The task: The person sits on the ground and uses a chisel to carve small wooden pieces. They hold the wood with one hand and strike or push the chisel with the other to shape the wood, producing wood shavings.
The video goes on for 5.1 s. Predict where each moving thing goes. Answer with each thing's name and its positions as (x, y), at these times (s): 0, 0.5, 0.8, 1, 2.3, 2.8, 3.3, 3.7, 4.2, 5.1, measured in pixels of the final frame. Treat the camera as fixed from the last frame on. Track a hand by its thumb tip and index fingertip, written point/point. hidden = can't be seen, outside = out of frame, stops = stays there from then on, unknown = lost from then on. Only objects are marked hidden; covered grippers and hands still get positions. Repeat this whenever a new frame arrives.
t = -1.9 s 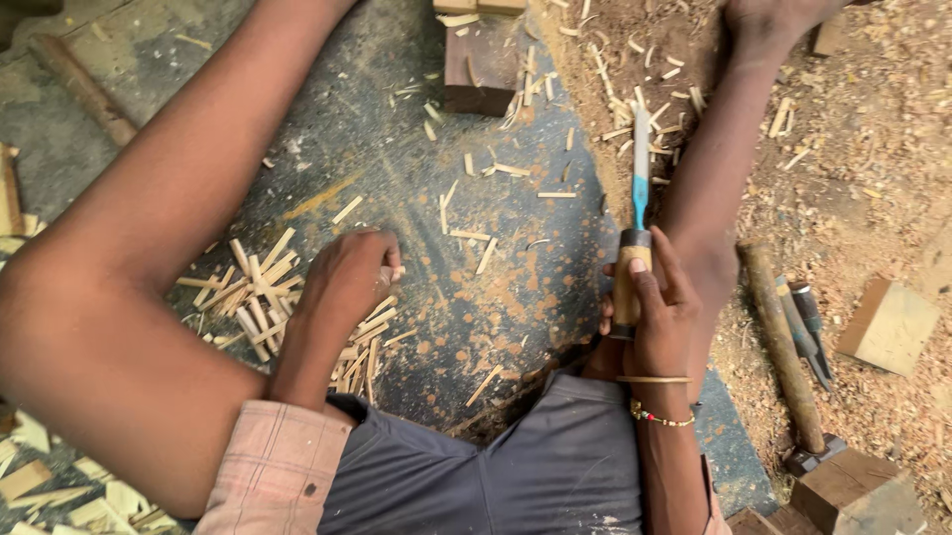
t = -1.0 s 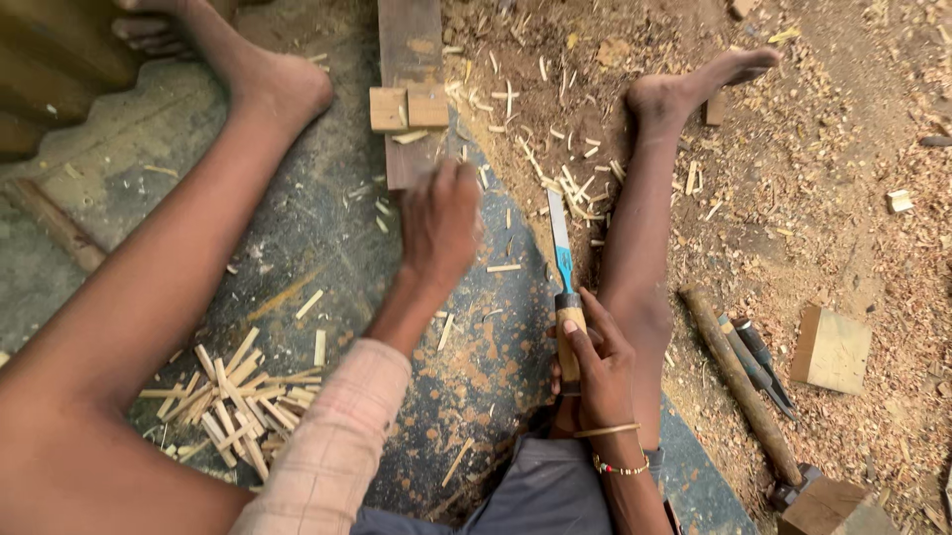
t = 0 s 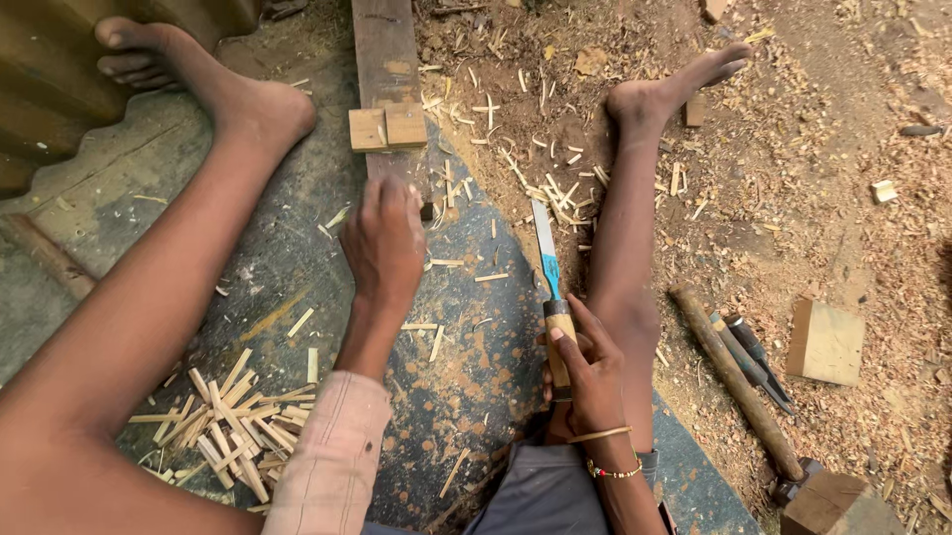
chisel with blue blade and wooden handle: (553, 297) (553, 300) (551, 299) (548, 299) (489, 306) (488, 310) (485, 309) (452, 285) (447, 292) (437, 287)
small thin wooden stick: (404, 190) (401, 169) (400, 168) (396, 170) (401, 178) (398, 174) stops
left hand: (417, 199)/(408, 198) (400, 178)/(394, 171) (401, 173)/(392, 172) (400, 183)/(391, 177) (394, 198)/(385, 208) (396, 195)/(382, 206) (396, 196)/(381, 204) (391, 201)/(381, 202) (396, 261)/(391, 228) (424, 321)/(415, 262)
right hand: (555, 332)/(568, 295) (554, 336)/(566, 300) (551, 335)/(566, 298) (550, 336)/(563, 299) (499, 360)/(515, 314) (498, 363)/(513, 317) (492, 360)/(510, 315) (463, 341)/(479, 291) (459, 346)/(471, 298) (455, 342)/(465, 294)

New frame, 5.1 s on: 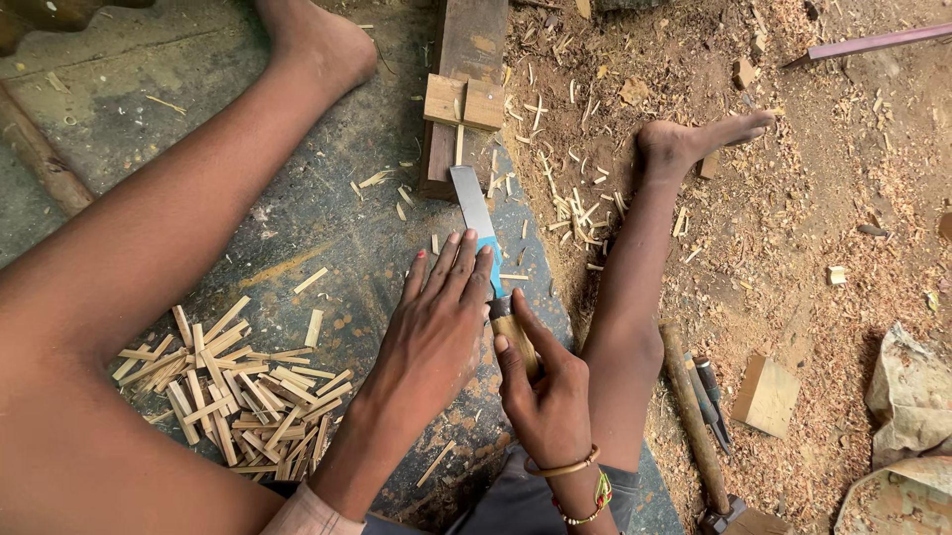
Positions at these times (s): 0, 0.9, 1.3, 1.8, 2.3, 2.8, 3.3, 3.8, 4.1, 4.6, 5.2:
chisel with blue blade and wooden handle: (492, 279) (488, 257) (480, 247) (519, 243) (499, 277) (495, 275) (492, 266) (482, 257) (486, 248) (532, 239) (520, 284)
left hand: (470, 311)/(475, 247) (456, 318)/(481, 247) (433, 290)/(475, 216) (454, 278)/(510, 220) (448, 322)/(486, 264) (448, 320)/(485, 262) (443, 311)/(479, 253) (452, 293)/(472, 243) (447, 288)/(469, 234) (457, 283)/(490, 224) (439, 230)/(453, 167)
right hand: (502, 341)/(519, 292) (485, 321)/(510, 278) (474, 303)/(497, 263) (508, 307)/(535, 262) (511, 339)/(528, 294) (505, 333)/(520, 293) (492, 320)/(509, 281) (479, 312)/(500, 273) (480, 299)/(502, 261) (522, 305)/(549, 265) (524, 345)/(541, 303)

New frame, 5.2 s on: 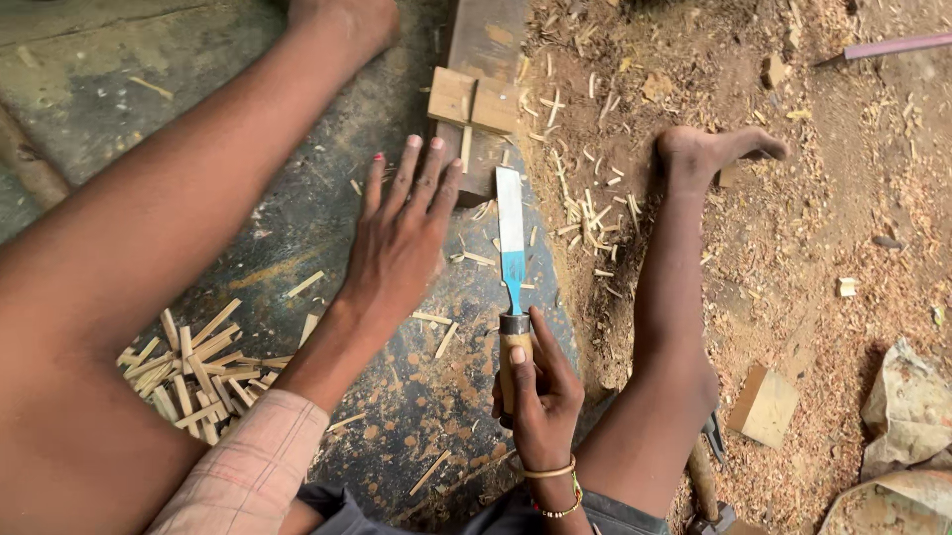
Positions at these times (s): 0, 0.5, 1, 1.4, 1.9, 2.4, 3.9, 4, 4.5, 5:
chisel with blue blade and wooden handle: (513, 290) (503, 287) (493, 280) (486, 282) (484, 276) (492, 280) (479, 277) (484, 277) (505, 274) (492, 268)
small thin wooden stick: (466, 147) (466, 147) (456, 147) (454, 144) (445, 141) stops
right hand: (516, 354)/(534, 310) (510, 350)/(524, 307) (500, 343)/(515, 301) (492, 343)/(508, 299) (492, 342)/(512, 295) (505, 347)/(521, 301) (487, 340)/(505, 294) (491, 340)/(512, 295) (511, 335)/(530, 290) (499, 331)/(516, 287)

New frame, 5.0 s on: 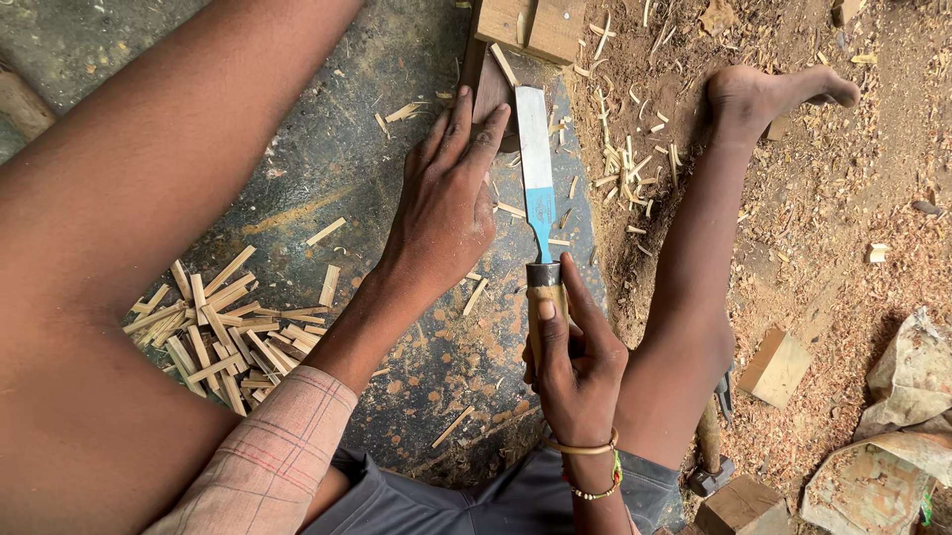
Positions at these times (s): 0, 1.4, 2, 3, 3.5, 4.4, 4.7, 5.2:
chisel with blue blade and wooden handle: (541, 230) (575, 294) (569, 288) (533, 248) (519, 228) (581, 213) (553, 248) (529, 246)
small thin wooden stick: (504, 65) (505, 75) (523, 86) (513, 76) stops
left hand: (475, 183)/(495, 105) (518, 108)/(504, 66) (507, 117)/(515, 89) (491, 242)/(519, 188) (545, 272)/(506, 165) (568, 273)/(557, 157) (546, 281)/(548, 178) (520, 269)/(513, 179)
right hand: (544, 302)/(565, 254) (578, 361)/(597, 318) (572, 347)/(589, 309) (536, 321)/(558, 273) (517, 299)/(538, 256) (570, 288)/(596, 242) (563, 318)/(581, 272) (534, 320)/(548, 272)

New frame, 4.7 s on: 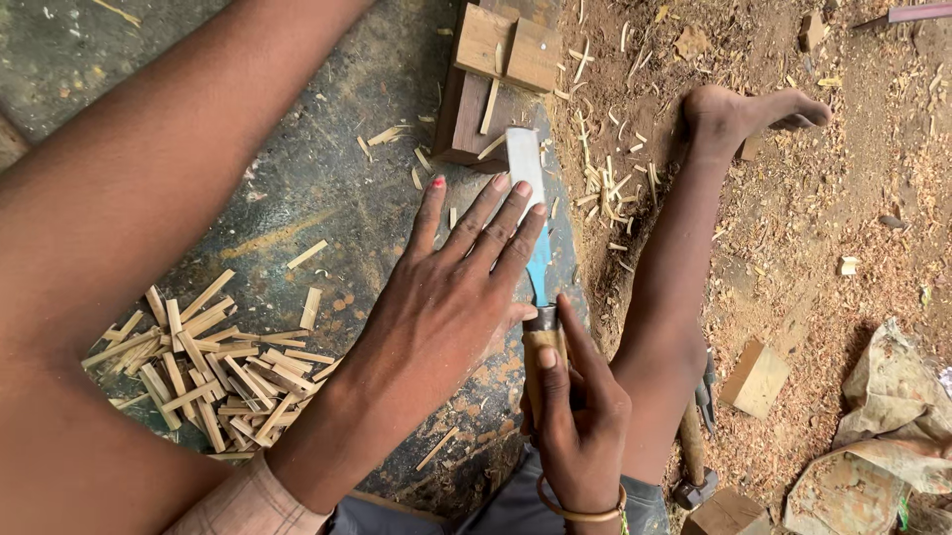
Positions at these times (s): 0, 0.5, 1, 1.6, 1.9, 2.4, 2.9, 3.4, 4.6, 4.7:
chisel with blue blade and wooden handle: (537, 275) (512, 273) (495, 263) (504, 237) (501, 233) (578, 254) (557, 271) (538, 267) (537, 247) (526, 227)
small thin wooden stick: (489, 107) (489, 107) (489, 107) (489, 107) (489, 107) (489, 107) (501, 114) (502, 110) (479, 87) (479, 87)
left hand: (530, 311)/(529, 207) (502, 300)/(494, 208) (504, 291)/(486, 196) (508, 266)/(501, 168) (527, 246)/(514, 154) (482, 197)/(470, 140) (489, 143)/(481, 121) (481, 139)/(470, 115) (478, 141)/(439, 102) (476, 137)/(437, 97)
right hand: (548, 348)/(566, 298) (518, 350)/(532, 298) (495, 331)/(515, 285) (501, 302)/(521, 261) (503, 309)/(523, 267) (568, 328)/(592, 281) (555, 342)/(575, 296) (549, 341)/(564, 293) (579, 309)/(599, 257) (551, 304)/(565, 255)

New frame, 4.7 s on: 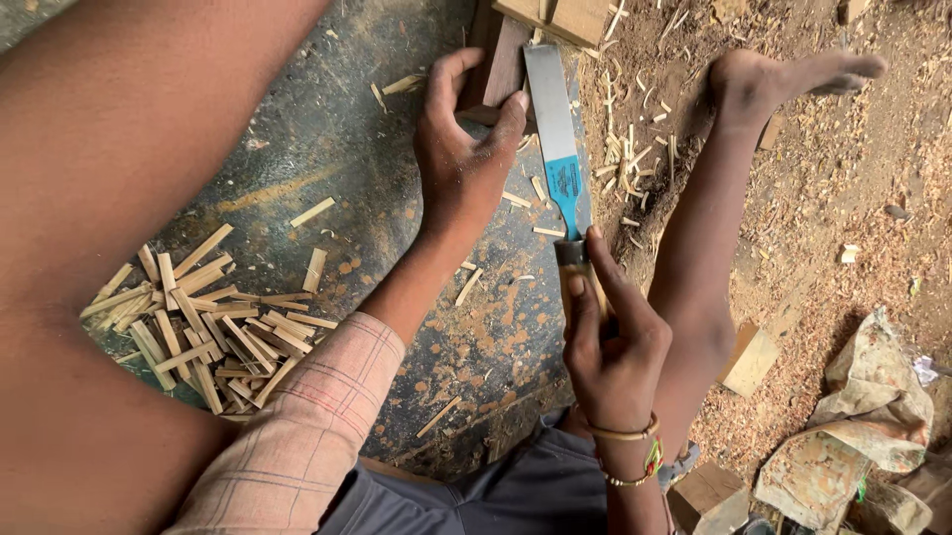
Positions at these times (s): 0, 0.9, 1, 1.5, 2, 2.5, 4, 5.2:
chisel with blue blade and wooden handle: (567, 204) (539, 202) (535, 215) (601, 268) (592, 260) (572, 238) (575, 236) (615, 252)
small thin wooden stick: (537, 36) (547, 63) (548, 66) (554, 81) (568, 81) (578, 76) hidden (569, 54)
left hand: (521, 104)/(483, 58) (512, 112)/(482, 63) (518, 115)/(489, 63) (543, 115)/(526, 91) (530, 107)/(534, 114) (548, 100)/(534, 103) (536, 97)/(507, 81) (550, 98)/(555, 82)
right hand: (587, 285)/(605, 236) (544, 280)/(563, 239) (543, 280)/(556, 237) (608, 331)/(613, 281) (600, 322)/(607, 276) (578, 310)/(591, 266) (587, 315)/(602, 270) (613, 312)/(636, 274)

